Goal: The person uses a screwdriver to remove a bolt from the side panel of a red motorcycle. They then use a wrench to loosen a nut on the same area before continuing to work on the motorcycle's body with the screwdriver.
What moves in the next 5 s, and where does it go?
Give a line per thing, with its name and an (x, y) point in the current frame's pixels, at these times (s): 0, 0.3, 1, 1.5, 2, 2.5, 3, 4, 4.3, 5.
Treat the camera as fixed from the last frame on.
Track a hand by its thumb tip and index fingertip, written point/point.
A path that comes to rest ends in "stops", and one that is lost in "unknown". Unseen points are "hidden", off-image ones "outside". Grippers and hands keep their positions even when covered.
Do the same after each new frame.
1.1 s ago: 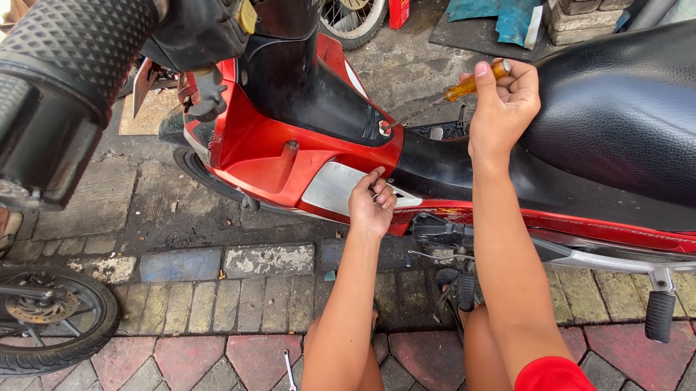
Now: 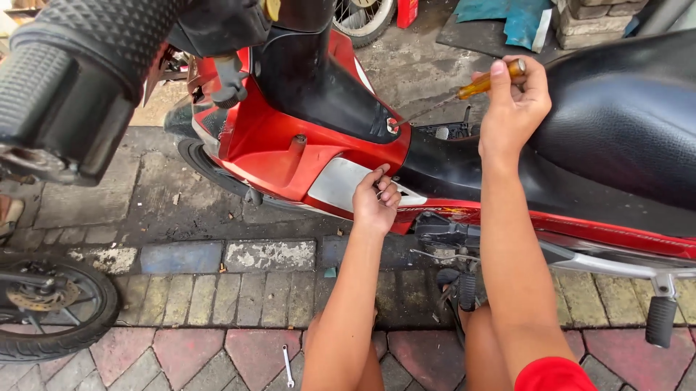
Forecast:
screwdriver with amber handle: (459, 95) (458, 93) (459, 93) (461, 92) (461, 88) (462, 87) (460, 88) (459, 83) stops
small metal screws: (380, 192) (377, 192) (374, 191) (372, 190) (366, 192) (369, 189) (369, 189) (359, 190) stops
left hand: (381, 171)/(388, 167) (381, 170)/(386, 166) (377, 171)/(384, 167) (375, 169)/(381, 165) (369, 169)/(374, 165) (372, 169)/(378, 163) (371, 167)/(376, 163) (361, 166)/(366, 162) stops
right hand: (499, 63)/(504, 63) (498, 62)/(503, 62) (497, 60)/(501, 58) (508, 58)/(507, 51) (529, 29)/(506, 54) (521, 28)/(506, 57) (511, 35)/(505, 66) (525, 33)/(511, 53) (523, 30)/(509, 49) (495, 33)/(510, 56)

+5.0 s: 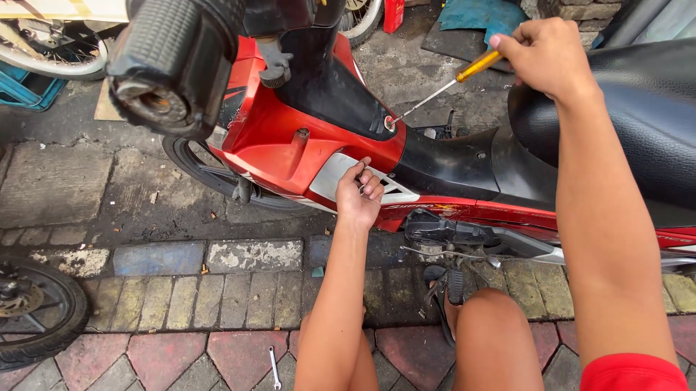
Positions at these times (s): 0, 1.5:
screwdriver with amber handle: (458, 79) (459, 103)
right hand: (493, 37)/(506, 60) (456, 98)/(474, 108)

